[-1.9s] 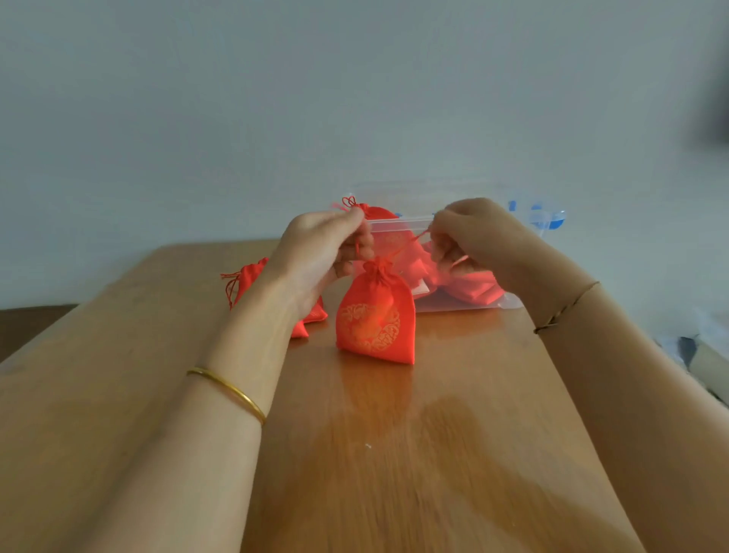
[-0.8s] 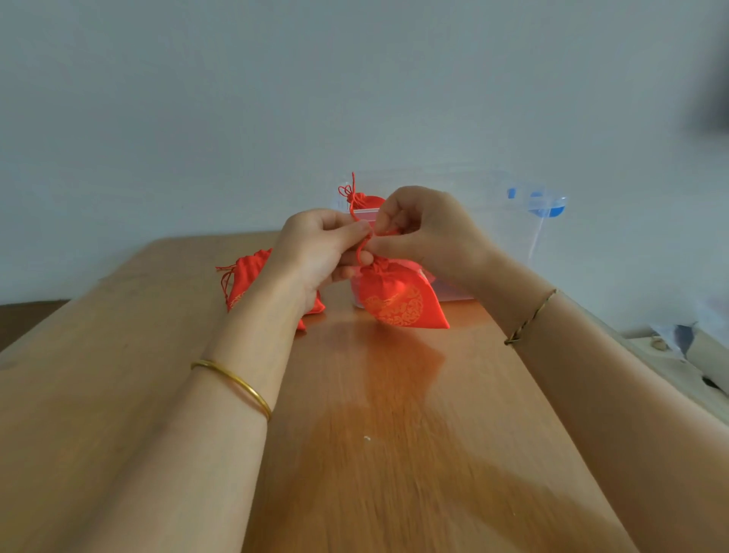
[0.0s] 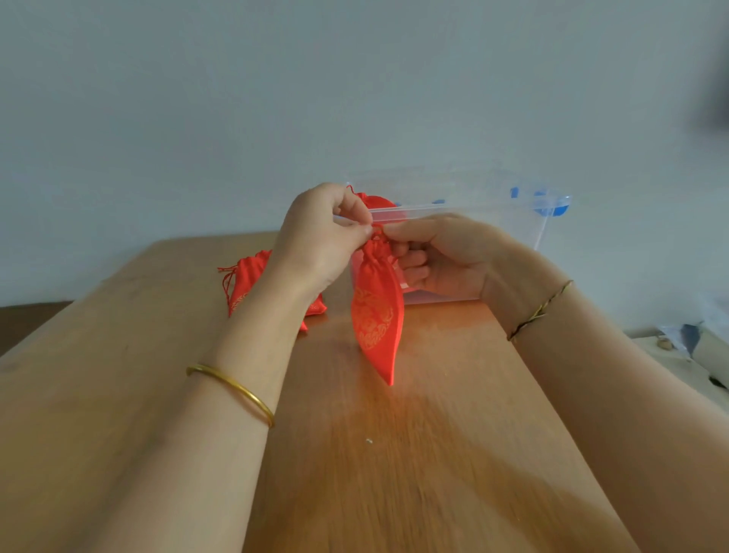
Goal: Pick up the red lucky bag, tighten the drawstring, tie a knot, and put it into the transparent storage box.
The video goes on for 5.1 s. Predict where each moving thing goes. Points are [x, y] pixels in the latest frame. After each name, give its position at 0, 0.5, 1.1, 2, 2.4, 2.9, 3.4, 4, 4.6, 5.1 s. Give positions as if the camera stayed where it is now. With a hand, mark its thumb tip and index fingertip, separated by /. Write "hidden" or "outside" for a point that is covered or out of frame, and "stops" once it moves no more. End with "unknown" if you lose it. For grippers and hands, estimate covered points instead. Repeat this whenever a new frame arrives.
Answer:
red drawstring lucky bag: [377, 308] [383, 310] [364, 278] [469, 247] stops
red drawstring lucky bag: [245, 282] [245, 282] [245, 282] [285, 291] [267, 277] [366, 357] [380, 327] [385, 315] [387, 315] [379, 311]
left hand: [368, 227]/[371, 214] [380, 233]/[380, 237] [318, 205]/[323, 214] [303, 297]/[285, 284] [289, 308]/[292, 311] [379, 311]/[379, 308] [354, 270]/[357, 260] [376, 243]/[380, 242] [324, 269]/[329, 271] [296, 252]/[288, 262]
right hand: [380, 237]/[393, 240] [375, 233]/[389, 240] [349, 275]/[371, 256] [477, 138]/[488, 141] [375, 258]/[372, 274] [379, 321]/[357, 309] [398, 295]/[393, 285] [402, 263]/[395, 271] [429, 244]/[420, 251] [454, 246]/[454, 254]

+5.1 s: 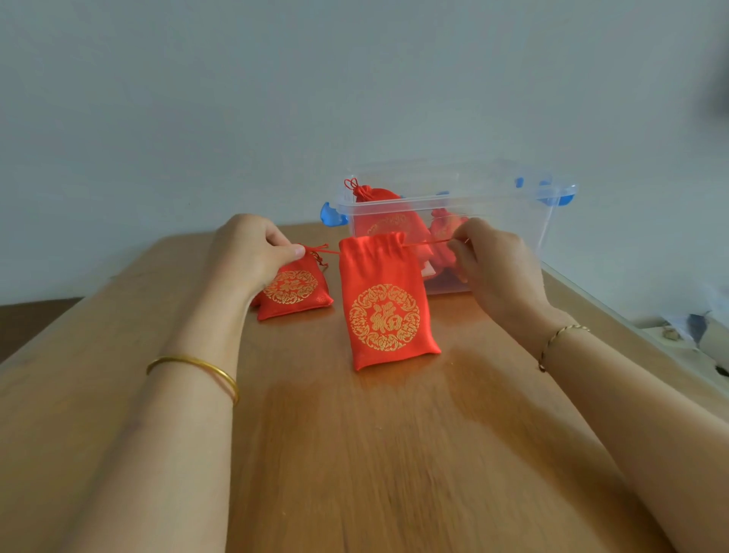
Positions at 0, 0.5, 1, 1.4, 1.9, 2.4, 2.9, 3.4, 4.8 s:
red drawstring lucky bag: [386, 302] [390, 289] [398, 297] [393, 303] [393, 300] [391, 311] [386, 325] [382, 305] [397, 300]
left hand: [303, 245]/[295, 255] [285, 220]/[277, 230] [386, 190]/[397, 189] [389, 189]/[401, 204] [378, 182]/[379, 185] [397, 213]/[412, 188] [387, 197]/[406, 165] [345, 177]/[370, 195] [398, 217]/[398, 222]
right hand: [460, 237]/[460, 245] [487, 260]/[492, 256] [429, 136]/[422, 169] [416, 139]/[394, 172] [392, 175]/[406, 204] [389, 206]/[378, 216] [392, 206]/[388, 221] [419, 165]/[436, 196] [408, 214]/[403, 209]

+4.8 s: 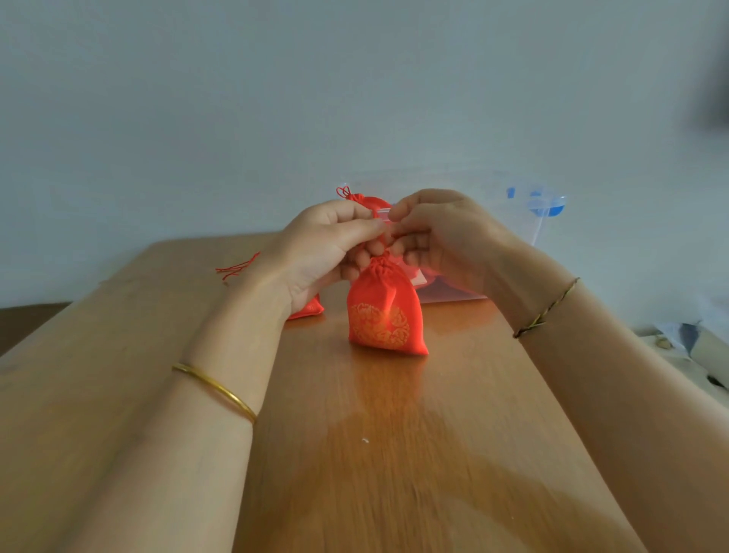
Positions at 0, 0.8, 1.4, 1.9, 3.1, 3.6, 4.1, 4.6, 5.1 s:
red drawstring lucky bag: [385, 310] [377, 317] [384, 307] [385, 285] [446, 245] stops
red drawstring lucky bag: [309, 306] [309, 306] [309, 306] [309, 306] [309, 306] [289, 289] [344, 314] [369, 303] [358, 301]
left hand: [387, 227]/[386, 232] [346, 209]/[340, 195] [370, 234]/[370, 231] [344, 220]/[350, 223] [291, 236]/[298, 225] [275, 308]/[279, 291] [340, 308]/[347, 293] [361, 268]/[353, 254] [354, 257]/[361, 247]
right hand: [398, 224]/[392, 219] [375, 239]/[384, 247] [381, 241]/[390, 246] [399, 287]/[390, 270] [479, 164]/[478, 176] [392, 264]/[385, 278] [364, 277]/[359, 299] [393, 303]/[395, 281] [409, 275]/[399, 273]

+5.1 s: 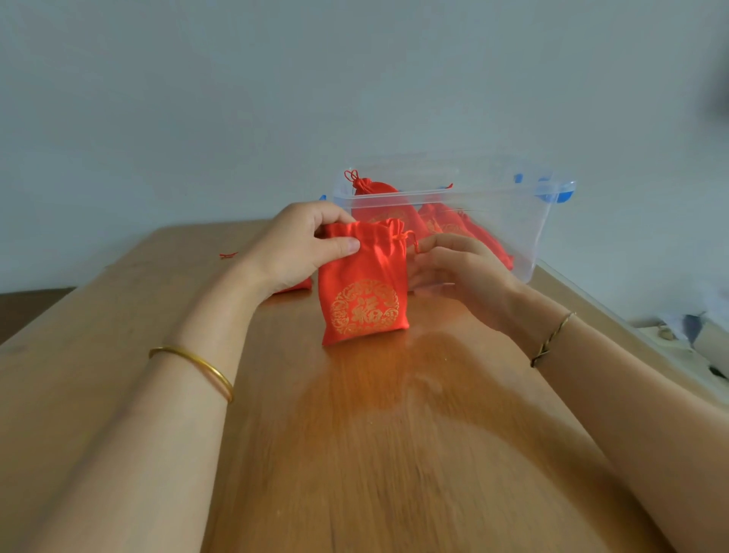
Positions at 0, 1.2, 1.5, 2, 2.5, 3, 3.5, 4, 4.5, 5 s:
red drawstring lucky bag: [364, 284] [359, 279] [354, 268] [369, 292] [386, 306] [386, 308] [365, 290] [372, 300] [371, 300] [370, 278]
left hand: [359, 242]/[367, 231] [283, 214]/[293, 238] [253, 233]/[244, 226] [342, 142]/[363, 167] [401, 195]/[401, 204] [385, 189]/[400, 189] [380, 208]/[385, 187] [371, 188]/[386, 162] [331, 186]/[346, 203] [265, 159]/[293, 207]
right hand: [414, 260]/[404, 258] [437, 228]/[434, 246] [462, 241]/[472, 238] [441, 128]/[433, 165] [407, 97]/[392, 164] [388, 174]/[399, 203] [394, 195]/[394, 218] [373, 213]/[365, 220] [402, 177]/[411, 211] [421, 184]/[408, 195]

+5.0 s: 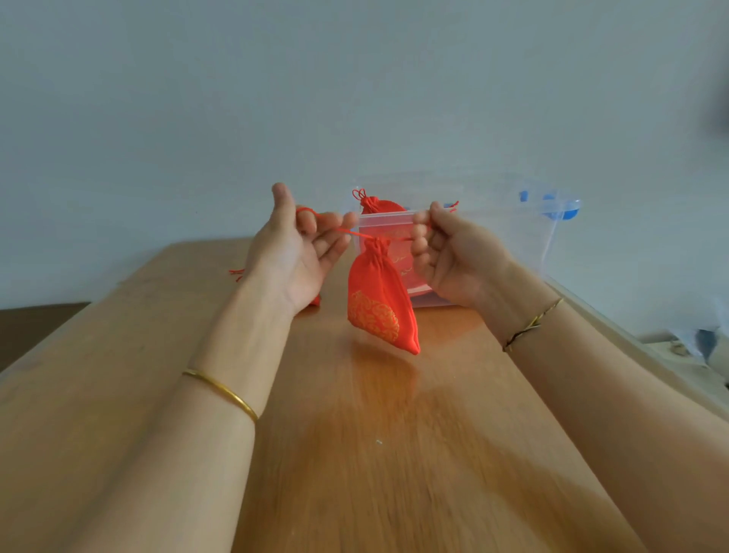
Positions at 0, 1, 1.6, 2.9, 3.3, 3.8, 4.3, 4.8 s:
red drawstring lucky bag: [380, 299] [388, 325] [388, 321] [391, 308] [367, 315] [375, 298] [454, 158] [467, 235]
red drawstring lucky bag: [313, 300] [313, 300] [313, 300] [313, 300] [313, 300] [313, 300] [313, 300] [290, 275]
left hand: [277, 182]/[304, 227] [387, 231]/[392, 246] [373, 226]/[376, 230] [382, 238]/[383, 225] [346, 236]/[349, 240] [336, 221]/[339, 219] [309, 217]/[313, 203] [297, 304]/[294, 286]
right hand: [428, 204]/[415, 215] [400, 198]/[381, 216] [387, 245]/[390, 237] [382, 240]/[386, 244] [413, 262]/[422, 264] [386, 300]/[384, 297] [458, 169]/[463, 174] [489, 166]/[472, 168]

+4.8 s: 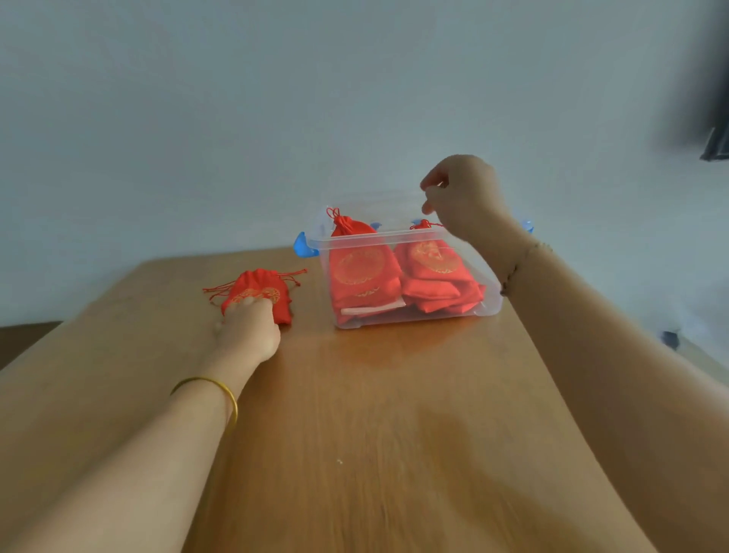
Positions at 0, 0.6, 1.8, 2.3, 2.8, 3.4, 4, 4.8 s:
red drawstring lucky bag: [260, 295] [312, 380] [344, 330] [342, 329] [332, 332] [332, 345] [320, 337] [333, 349]
left hand: [268, 322]/[266, 304] [298, 338]/[283, 341] [296, 292]/[304, 293] [263, 262]/[265, 287] [274, 191]/[285, 216] [341, 232]/[351, 242] [334, 245]/[343, 230] [325, 234]/[335, 221]
right hand: [445, 190]/[431, 191] [321, 372]/[327, 369] [401, 274]/[397, 272] [413, 262]/[411, 282] [413, 201]/[402, 224] [361, 197]/[351, 243] [352, 243]/[350, 268] [347, 238]/[340, 253]

